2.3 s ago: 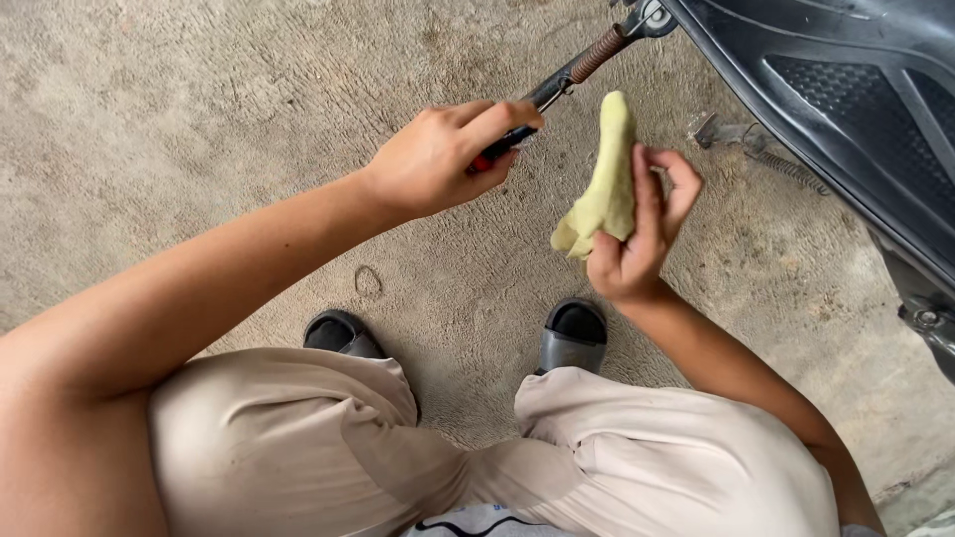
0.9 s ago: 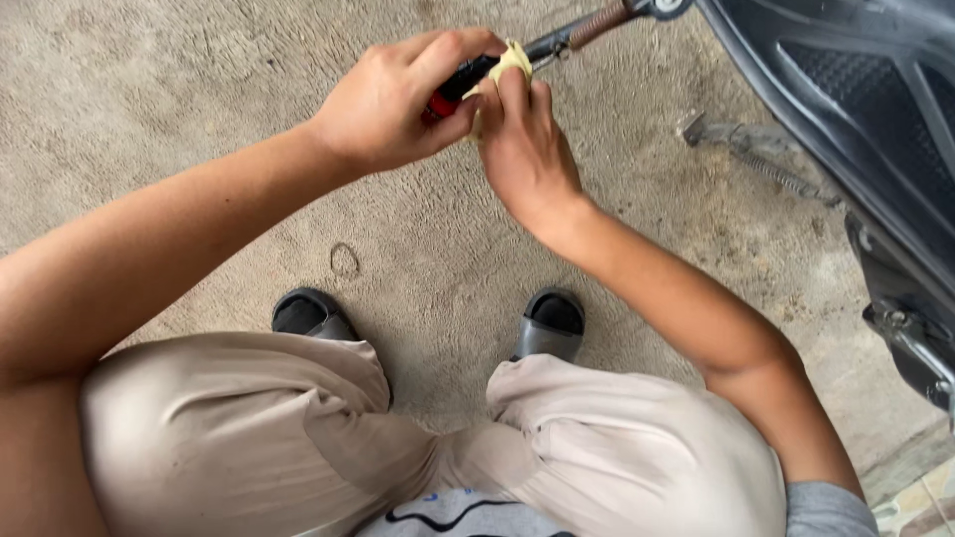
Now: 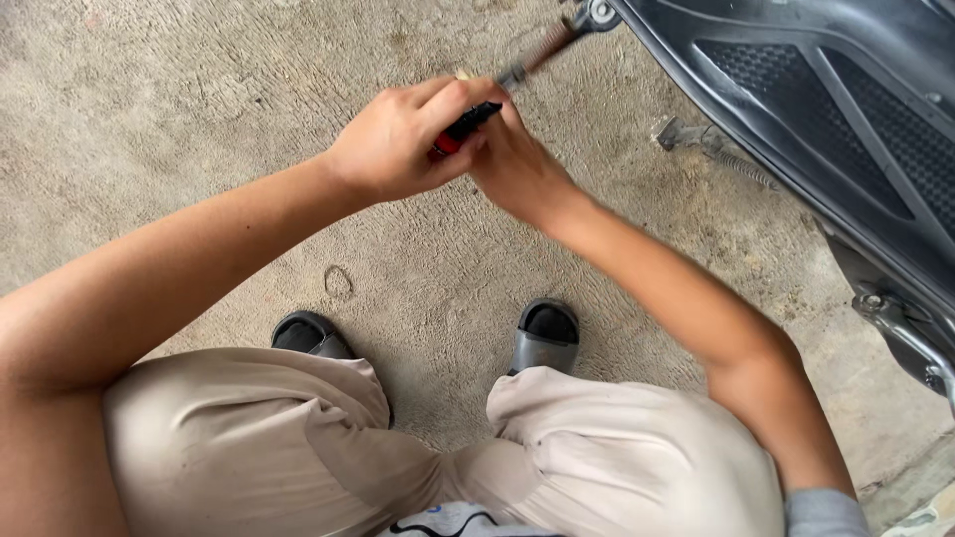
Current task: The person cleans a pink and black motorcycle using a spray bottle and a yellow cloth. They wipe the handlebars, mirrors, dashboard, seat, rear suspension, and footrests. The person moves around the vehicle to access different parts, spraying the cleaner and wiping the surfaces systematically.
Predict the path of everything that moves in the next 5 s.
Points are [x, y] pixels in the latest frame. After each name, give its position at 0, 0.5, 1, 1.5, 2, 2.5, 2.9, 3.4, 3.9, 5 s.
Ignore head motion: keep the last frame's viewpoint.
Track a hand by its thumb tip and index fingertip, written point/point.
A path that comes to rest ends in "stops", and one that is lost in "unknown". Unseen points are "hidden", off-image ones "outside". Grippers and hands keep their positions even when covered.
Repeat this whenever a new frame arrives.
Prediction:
red spray bottle with black nozzle: [458, 133] [419, 115] [407, 121] [404, 118] [413, 134] outside outside outside outside outside
yellow cloth: [464, 78] [485, 85] [478, 98] [484, 86] [458, 125] outside outside [829, 99] outside outside
left hand: [478, 144]/[499, 88] [445, 122]/[447, 60] [423, 128]/[426, 73] [427, 125]/[428, 70] [438, 146]/[440, 87] outside outside outside outside outside
right hand: [470, 148]/[460, 116] [472, 122]/[463, 71] [464, 128]/[457, 80] [462, 117]/[459, 70] [441, 155]/[438, 149] outside outside [847, 111]/outside outside outside

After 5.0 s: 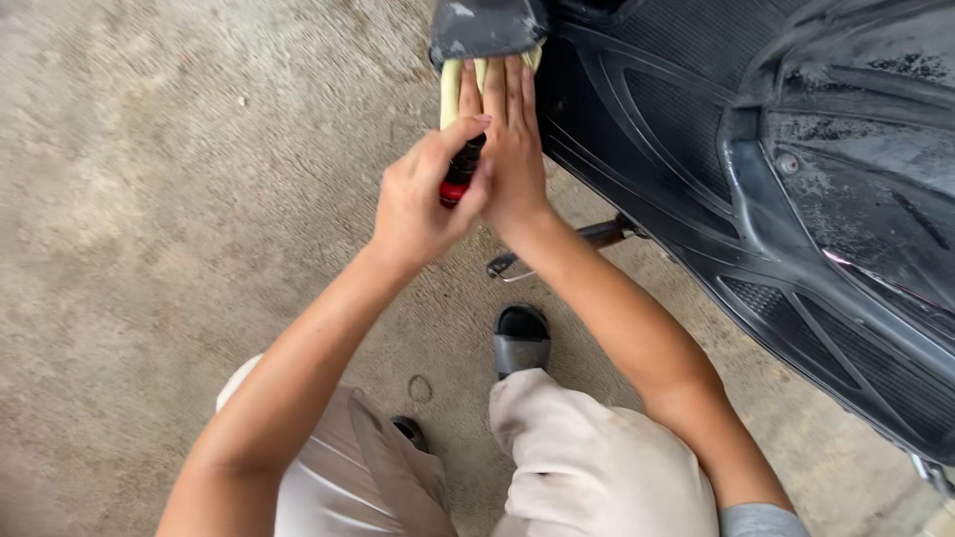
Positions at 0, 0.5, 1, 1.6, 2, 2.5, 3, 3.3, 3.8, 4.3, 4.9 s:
red spray bottle with black nozzle: [460, 173] [479, 188] [501, 183] [456, 164] [514, 184] [441, 193] [536, 188] [578, 196] [512, 186] [567, 158] [586, 150]
yellow cloth: [480, 82] [603, 46] [673, 117] [481, 92] [660, 129] [525, 58] [631, 119] [678, 133] [615, 67] [693, 120] [712, 185]
left hand: [491, 168]/[480, 120] [507, 187]/[506, 138] [526, 174]/[527, 133] [481, 154]/[469, 111] [540, 174]/[540, 135] [466, 188]/[457, 147] [562, 181]/[567, 139] [604, 193]/[614, 151] [540, 180]/[538, 147] [593, 156]/[609, 113] [618, 151]/[631, 105]
right hand: [464, 107]/[478, 41] [544, 93]/[584, 31] [627, 171]/[661, 117] [487, 145]/[477, 100] [624, 188]/[653, 134] [491, 113]/[507, 36] [609, 188]/[625, 129] [625, 193]/[689, 127] [587, 122]/[610, 66] [641, 178]/[678, 113] [682, 238]/[696, 189]

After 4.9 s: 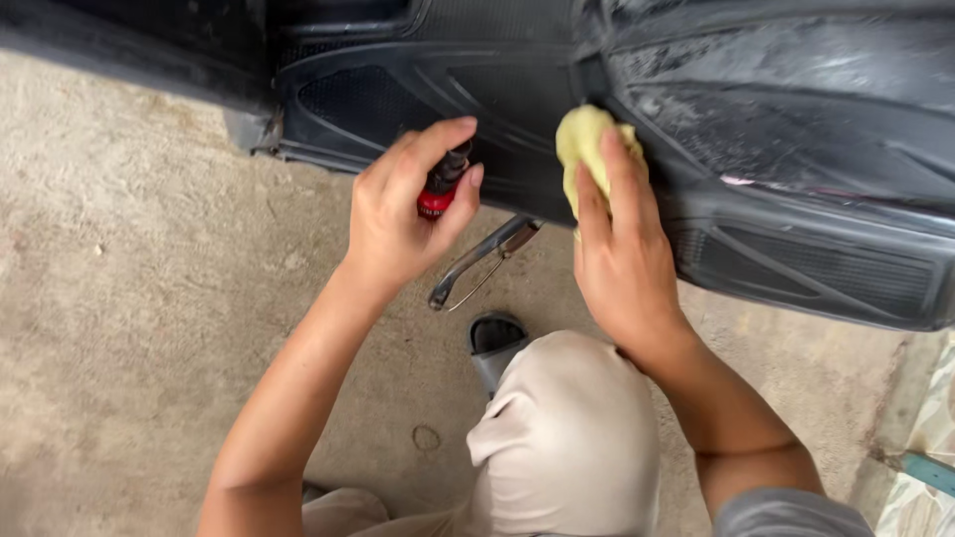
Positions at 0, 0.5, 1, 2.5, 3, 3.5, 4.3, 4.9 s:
red spray bottle with black nozzle: [442, 183] [354, 197] [384, 206] outside outside outside [58, 146] outside
yellow cloth: [592, 154] [442, 97] [570, 155] outside outside hidden outside hidden
left hand: [478, 167]/[461, 124] [385, 166]/[344, 143] [411, 176]/[378, 148] unknown
right hand: [588, 215]/[578, 165] [436, 171]/[420, 121] [567, 221]/[556, 175] unknown

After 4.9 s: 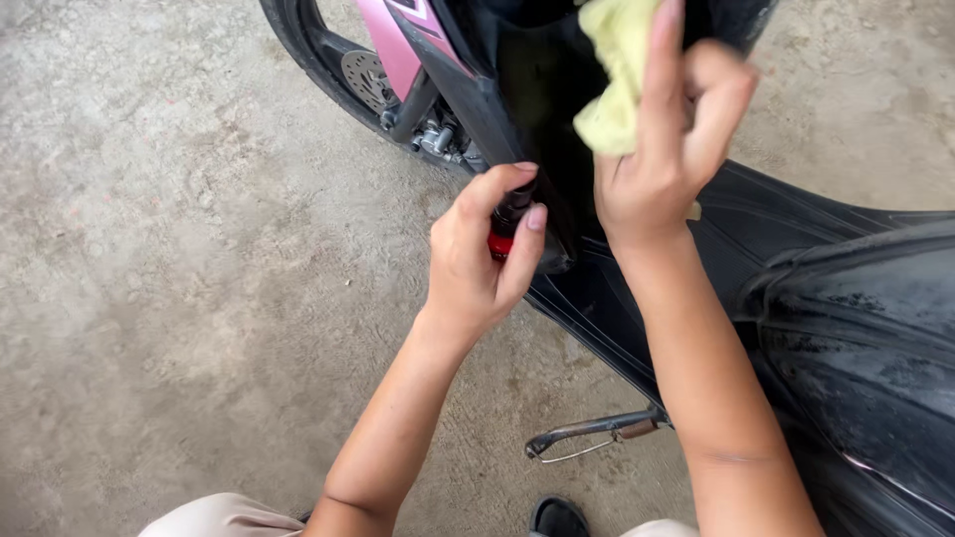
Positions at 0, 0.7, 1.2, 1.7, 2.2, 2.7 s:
red spray bottle with black nozzle: [507, 224] [465, 141] [472, 183] [506, 220] [553, 247] [506, 233]
yellow cloth: [619, 75] [565, 119] [614, 204] [540, 130] [664, 141] [578, 129]
left hand: [538, 210]/[514, 170] [501, 103]/[464, 58] [507, 158]/[476, 121] [536, 193]/[510, 151] [580, 218]/[567, 182] [531, 214]/[506, 183]
right hand: [601, 84]/[649, 11] [566, 128]/[612, 44] [598, 225]/[609, 187] [551, 122]/[555, 86] [632, 170]/[732, 117] [571, 151]/[587, 100]

